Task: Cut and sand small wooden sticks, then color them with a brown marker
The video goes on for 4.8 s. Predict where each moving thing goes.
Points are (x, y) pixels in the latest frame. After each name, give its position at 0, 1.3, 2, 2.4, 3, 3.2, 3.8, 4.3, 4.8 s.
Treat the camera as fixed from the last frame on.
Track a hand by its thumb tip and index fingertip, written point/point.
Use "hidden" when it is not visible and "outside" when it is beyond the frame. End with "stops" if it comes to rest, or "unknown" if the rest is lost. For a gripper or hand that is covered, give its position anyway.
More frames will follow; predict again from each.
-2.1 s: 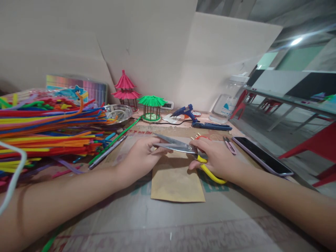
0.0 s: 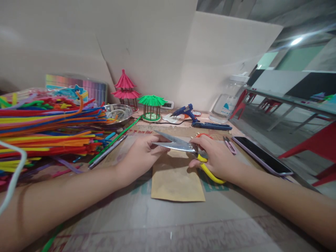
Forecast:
scissors with yellow and orange handles: (193, 148) (193, 148) (197, 144) (196, 141) (196, 141) (196, 141) (210, 129) (212, 132) (212, 132)
small wooden stick: hidden hidden (170, 149) (172, 141) (170, 142) (169, 145) (168, 142) hidden hidden
left hand: (168, 147)/(172, 149) (168, 148)/(170, 151) (172, 145)/(173, 151) (174, 144)/(172, 146) (175, 144)/(171, 143) (174, 142)/(170, 147) (174, 146)/(172, 144) (178, 150)/(174, 155) (179, 169)/(181, 158)
right hand: (186, 163)/(188, 146) (184, 163)/(189, 148) (187, 155)/(191, 142) (190, 151)/(191, 140) (187, 153)/(190, 139) (188, 152)/(191, 142) (212, 135)/(206, 127) (188, 159)/(181, 156) (187, 156)/(186, 162)

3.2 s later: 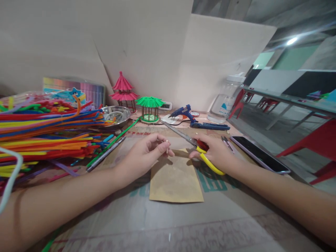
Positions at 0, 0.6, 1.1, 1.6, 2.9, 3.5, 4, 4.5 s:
scissors with yellow and orange handles: (194, 142) (208, 129) (214, 131) stops
tan sandpaper sheet: (176, 177) (176, 177) (176, 177) (178, 180) (176, 175) (168, 174) (168, 176) (108, 111)
bunch of small wooden sticks: hidden (197, 138) (197, 138) (197, 138) hidden hidden hidden (182, 149)
left hand: (172, 144)/(168, 148) (173, 147)/(170, 145) (176, 151)/(173, 156) (178, 171)/(179, 159) (170, 174)/(173, 153) (163, 172)/(165, 151) (157, 157)/(167, 143) (101, 94)/(98, 100)
right hand: (187, 153)/(189, 143) (210, 136)/(204, 127) (187, 160)/(180, 157) (185, 157)/(184, 163) (191, 140)/(189, 146) (188, 144)/(184, 146) (188, 139)/(187, 145) (186, 156)/(189, 167)

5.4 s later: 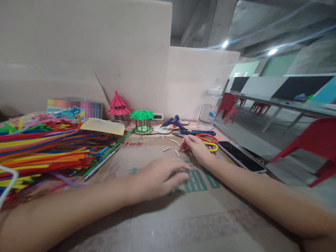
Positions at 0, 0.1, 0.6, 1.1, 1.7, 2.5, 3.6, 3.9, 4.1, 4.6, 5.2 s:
bunch of small wooden sticks: (175, 147) (175, 147) (175, 147) (182, 144) (177, 142) (181, 142) (188, 142) (188, 144) (189, 145) (189, 148) (185, 147)
left hand: (194, 187)/(195, 180) (181, 200)/(185, 174) (178, 159)/(172, 139) (179, 140)/(179, 132) (165, 153)/(164, 145) unknown
right hand: (183, 136)/(183, 145) (183, 136)/(183, 146) (195, 126)/(192, 135) (187, 140)/(185, 136) (178, 143)/(180, 141) (187, 131)/(183, 132) (185, 130)/(184, 132) (182, 128)/(181, 133) (184, 127)/(185, 132) unknown

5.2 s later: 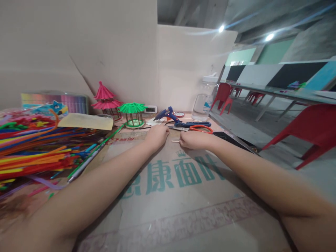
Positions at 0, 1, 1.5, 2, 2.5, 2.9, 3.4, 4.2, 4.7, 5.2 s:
bunch of small wooden sticks: (178, 140) (185, 138) (185, 142) (181, 145) (183, 139) (185, 134) hidden hidden hidden hidden
left hand: (170, 133)/(167, 131) (164, 129)/(163, 124) (162, 134)/(159, 136) (169, 143)/(168, 145) (175, 151)/(175, 152) (172, 150)/(171, 154) (172, 147)/(171, 142) (169, 140)/(180, 129) (146, 122)/(147, 125) (141, 132)/(139, 129)
right hand: (181, 142)/(184, 143) (180, 137)/(184, 138) (186, 140)/(183, 140) (188, 148)/(190, 153) unknown

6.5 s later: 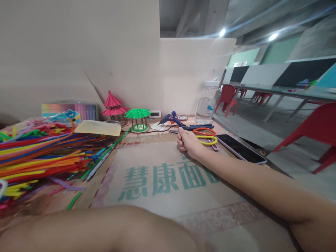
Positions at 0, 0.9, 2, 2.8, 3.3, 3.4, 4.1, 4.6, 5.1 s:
bunch of small wooden sticks: hidden (175, 144) (167, 152) (165, 149) stops
right hand: (175, 124)/(180, 136) (170, 134)/(170, 136) (178, 148)/(177, 151) (167, 149)/(165, 148) (167, 147)/(167, 149) (168, 147)/(167, 149) (166, 162)/(166, 165) (171, 147)/(167, 149) (168, 148)/(167, 151)

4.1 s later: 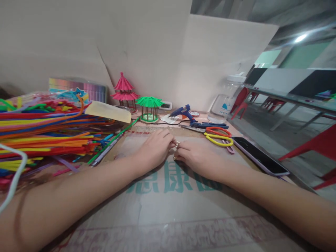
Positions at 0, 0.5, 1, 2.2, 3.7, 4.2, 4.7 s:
left hand: (172, 144)/(173, 146) (172, 149)/(174, 150) (172, 153)/(171, 155) (174, 148)/(174, 150) (176, 150)/(177, 152) stops
right hand: (177, 158)/(176, 161) (184, 143)/(179, 145) (181, 144)/(179, 147) (178, 146)/(176, 152) (173, 150)/(174, 157) (173, 151)/(175, 159) (172, 152)/(171, 156)

